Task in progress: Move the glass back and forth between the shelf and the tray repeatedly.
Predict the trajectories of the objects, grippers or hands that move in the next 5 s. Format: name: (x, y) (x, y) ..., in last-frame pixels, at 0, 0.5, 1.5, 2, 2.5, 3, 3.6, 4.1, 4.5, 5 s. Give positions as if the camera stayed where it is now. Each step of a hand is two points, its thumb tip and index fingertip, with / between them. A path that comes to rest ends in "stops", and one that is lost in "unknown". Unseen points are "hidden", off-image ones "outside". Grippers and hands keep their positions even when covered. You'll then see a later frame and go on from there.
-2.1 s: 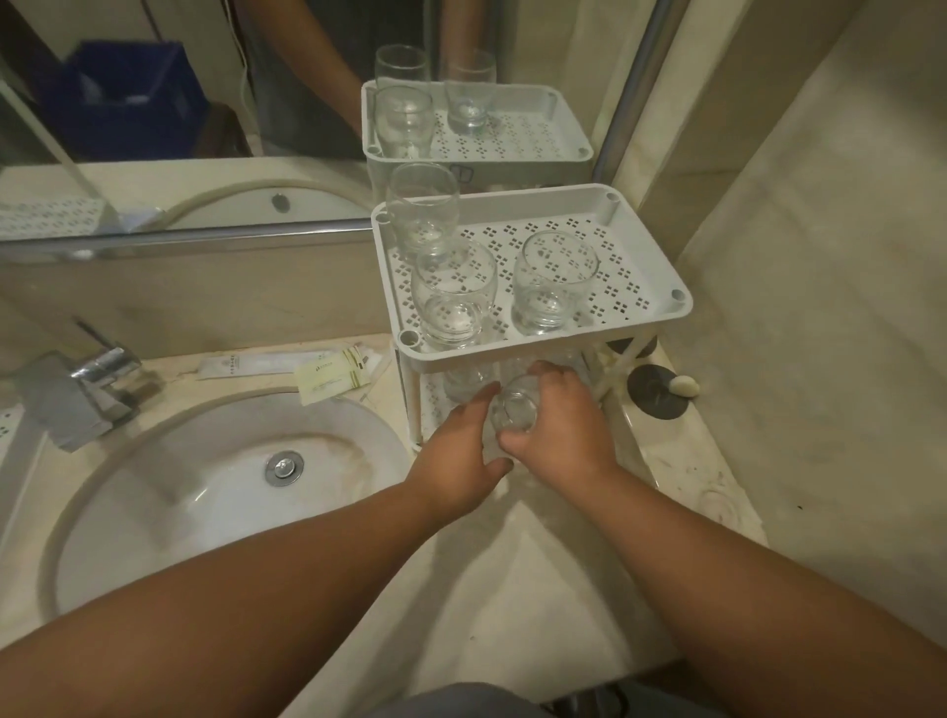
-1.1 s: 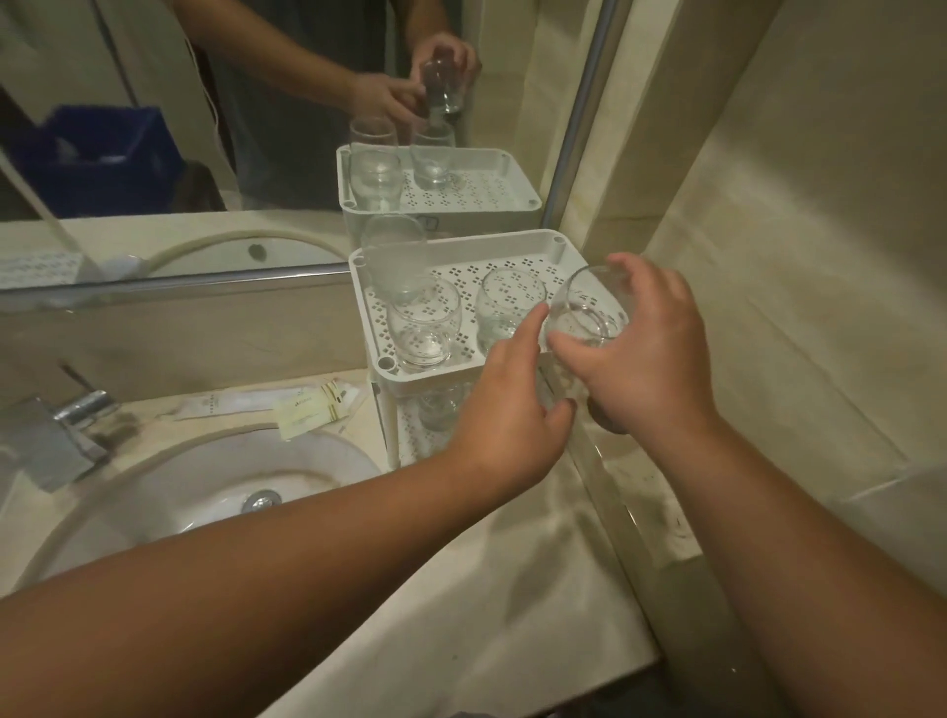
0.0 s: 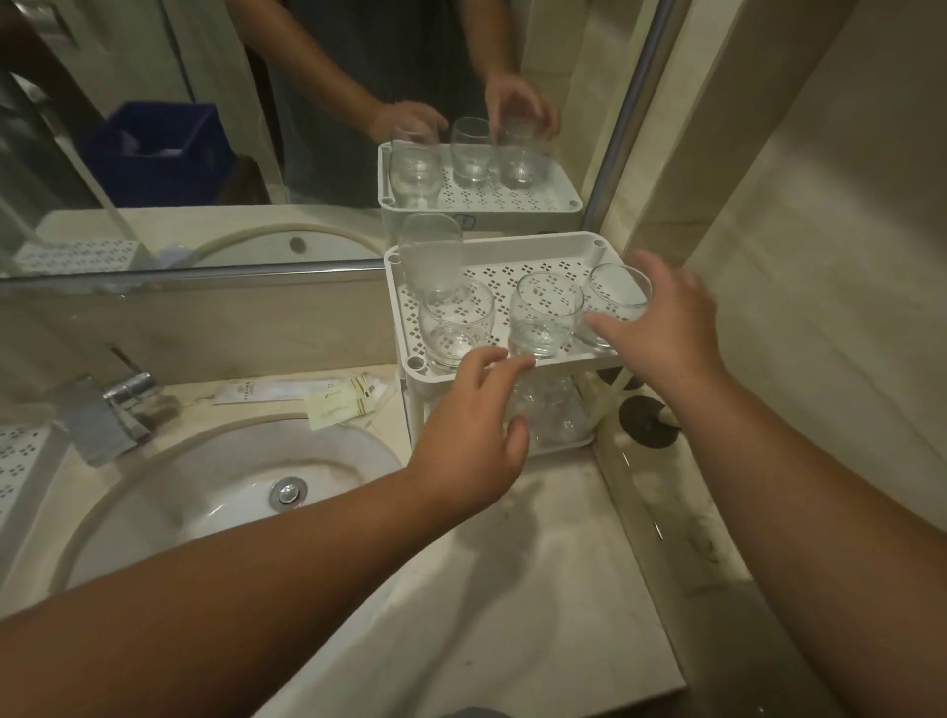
tall clear glass: hidden hidden (476, 437) (480, 441) (493, 446) (499, 446) (509, 397) (511, 245) (504, 204) (499, 250)
left hand: (521, 416)/(530, 360) (477, 480)/(499, 440) (462, 454)/(459, 431) (462, 454)/(464, 440) (505, 467)/(479, 416) (516, 481)/(492, 411) (518, 460)/(480, 359) (533, 297)/(489, 197) (501, 274)/(453, 161) (485, 335)/(447, 249)
right hand: (588, 312)/(634, 253) (538, 435)/(540, 422) (507, 443)/(502, 416) (502, 440)/(502, 411) (502, 456)/(506, 428) (478, 491)/(484, 454) (441, 434)/(509, 302) (453, 239)/(489, 137) (463, 198)/(489, 117) (457, 253)/(477, 193)

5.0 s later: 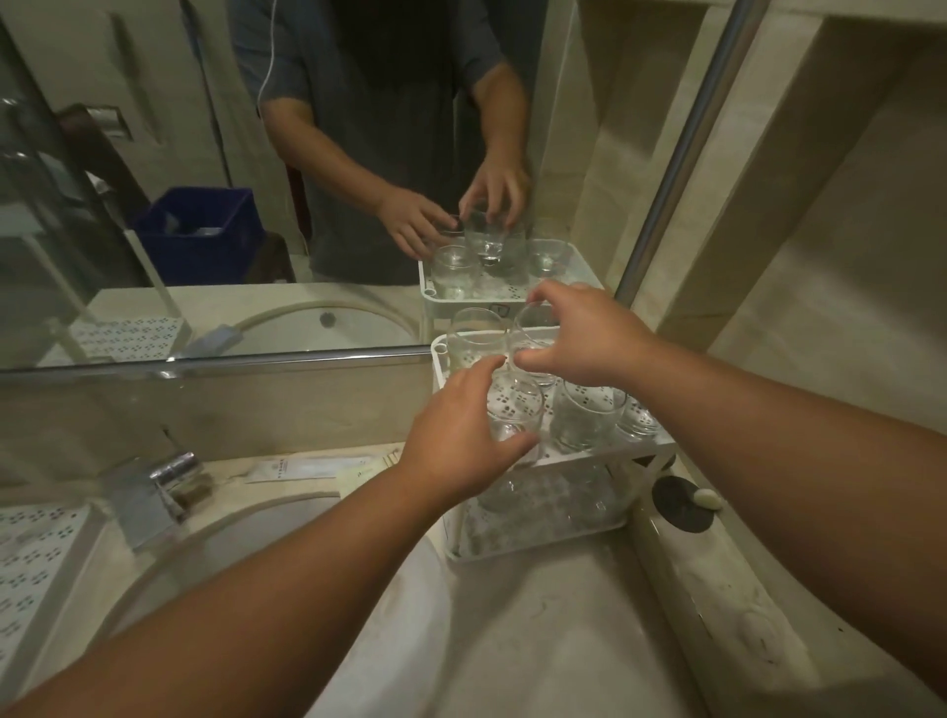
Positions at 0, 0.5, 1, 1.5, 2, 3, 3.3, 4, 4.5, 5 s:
tall clear glass: (537, 342) (540, 359) (539, 370) (542, 370) (539, 369) (539, 369) (539, 369) hidden hidden hidden
short clear glass tumbler: hidden hidden hidden hidden hidden (499, 490) (499, 490) (500, 491) (485, 509) (482, 517)
left hand: (538, 431)/(500, 349) (524, 434)/(497, 354) (505, 426)/(484, 350) (512, 430)/(474, 340) (499, 459)/(456, 380) (483, 653)/(459, 589) (493, 631)/(452, 587) (500, 628)/(457, 585) stops
right hand: (511, 355)/(525, 299) (510, 368)/(519, 322) (513, 389)/(511, 332) (527, 403)/(519, 321) (551, 407)/(556, 352) (543, 574)/(534, 550) (546, 558)/(533, 528) (503, 501)/(503, 494) (495, 514)/(499, 510) (491, 527)/(496, 521)

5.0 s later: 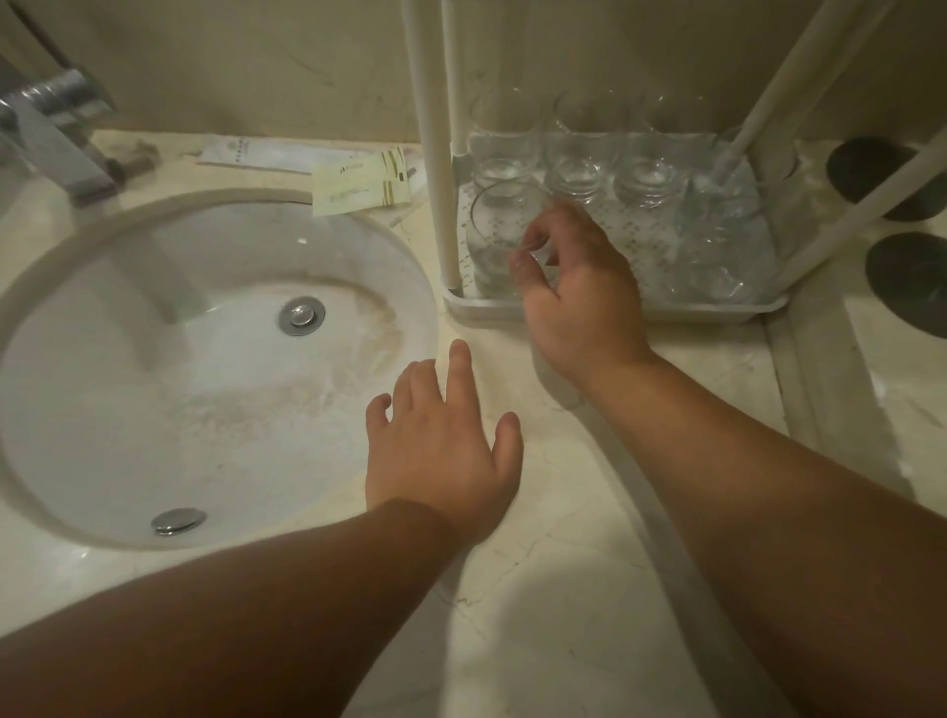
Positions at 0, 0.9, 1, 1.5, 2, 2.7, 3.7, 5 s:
short clear glass tumbler: (505, 142) (505, 142) (505, 142) (505, 142) (505, 142) (516, 163) (577, 230) (594, 251)
right hand: (517, 251)/(530, 249) (692, 184)/(730, 124) (699, 195)/(732, 133) (672, 189)/(714, 125) (528, 142)/(517, 130) (542, 164)/(537, 176) (609, 224)/(593, 231) (591, 148)/(595, 158)

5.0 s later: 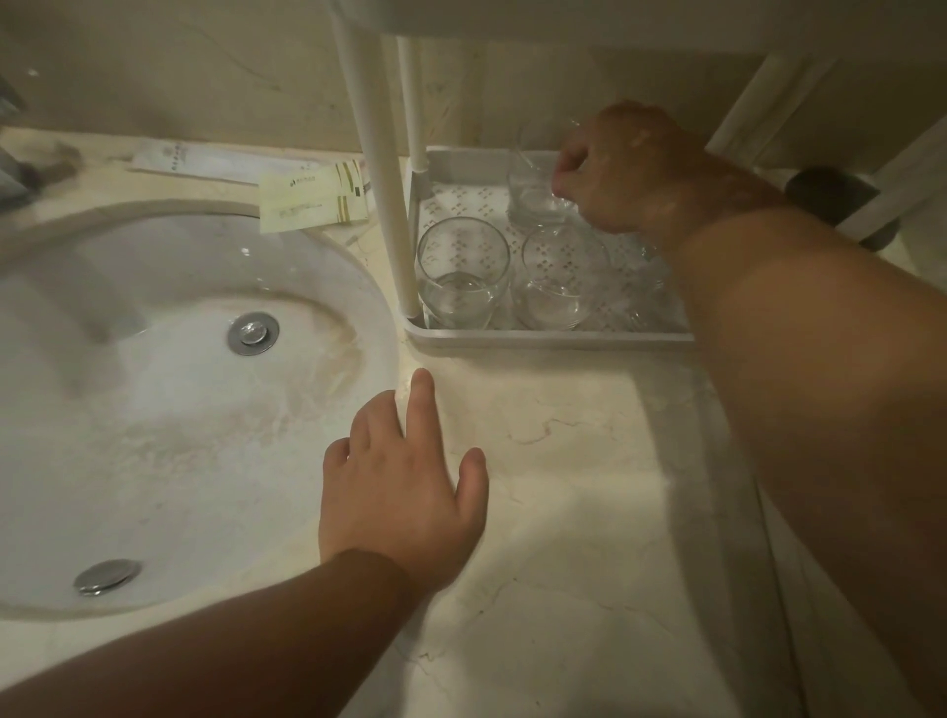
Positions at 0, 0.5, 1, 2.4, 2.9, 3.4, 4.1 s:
short clear glass tumbler: (545, 178) (585, 213) (620, 233) stops
short clear glass tumbler: hidden hidden (630, 173) (468, 199) stops
short clear glass tumbler: (708, 207) (708, 207) (708, 207) (708, 207) (693, 208) (666, 185) (561, 180)
right hand: (554, 172)/(559, 181) (608, 199)/(609, 190) (640, 178)/(633, 141) (430, 162)/(432, 180) (660, 141)/(659, 146) (639, 148)/(649, 171) (542, 196)/(523, 136)

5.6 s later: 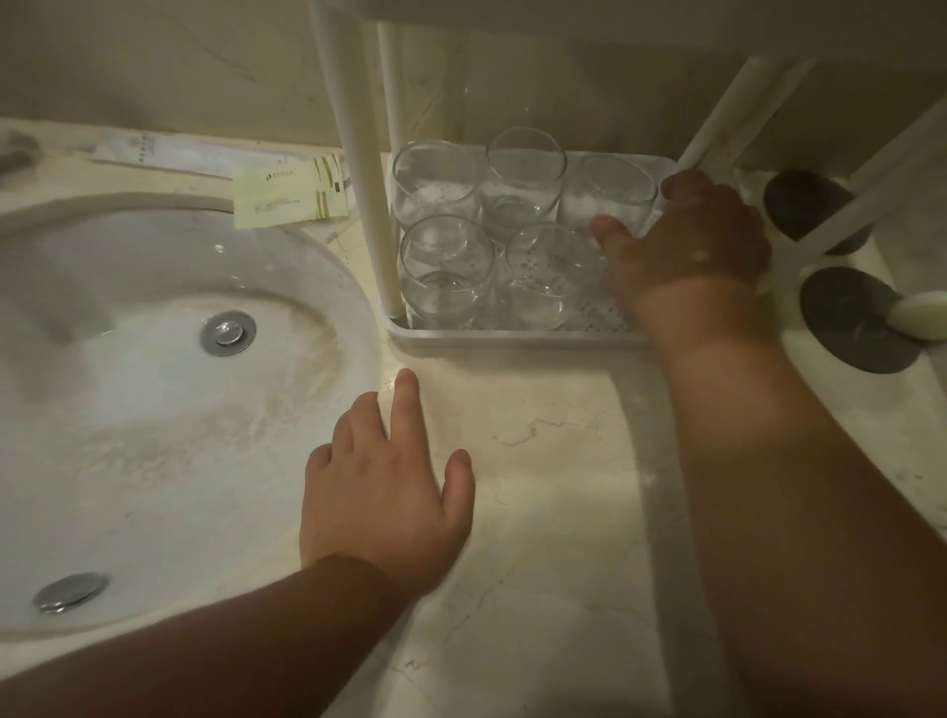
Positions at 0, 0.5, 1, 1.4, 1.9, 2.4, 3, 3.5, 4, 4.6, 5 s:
short clear glass tumbler: (605, 207) (605, 207) (605, 207) (605, 207) (607, 210) hidden hidden hidden hidden (621, 242) (609, 213)
short clear glass tumbler: (522, 185) (522, 185) (522, 185) (522, 185) (522, 185) (516, 181) (531, 203) (540, 200) stops
short clear glass tumbler: hidden (657, 275) (630, 274) (624, 285) stops
right hand: (592, 214)/(670, 186) (645, 257)/(696, 186) (604, 253)/(649, 180) (629, 198)/(660, 131) (563, 197)/(601, 152) (474, 166)/(482, 103) (506, 207)/(491, 162) (391, 155)/(398, 112) (296, 277)/(293, 237) (551, 168)/(571, 163) (551, 161)/(581, 144)

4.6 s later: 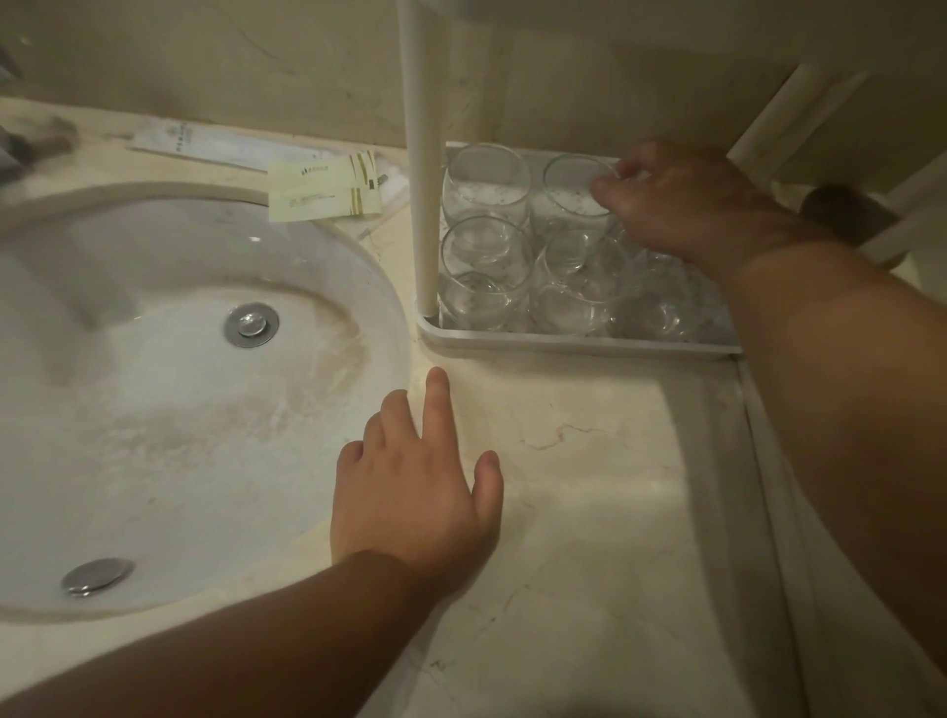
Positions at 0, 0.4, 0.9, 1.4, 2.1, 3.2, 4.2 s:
short clear glass tumbler: (656, 252) (645, 222) (673, 203) (673, 203) hidden hidden hidden
left hand: (482, 450)/(429, 374) (482, 449)/(429, 375) (482, 454)/(430, 376) (437, 454)/(385, 352) unknown
right hand: (591, 175)/(608, 171) (591, 168)/(619, 152) (624, 215)/(654, 193) (634, 382)/(674, 314) unknown

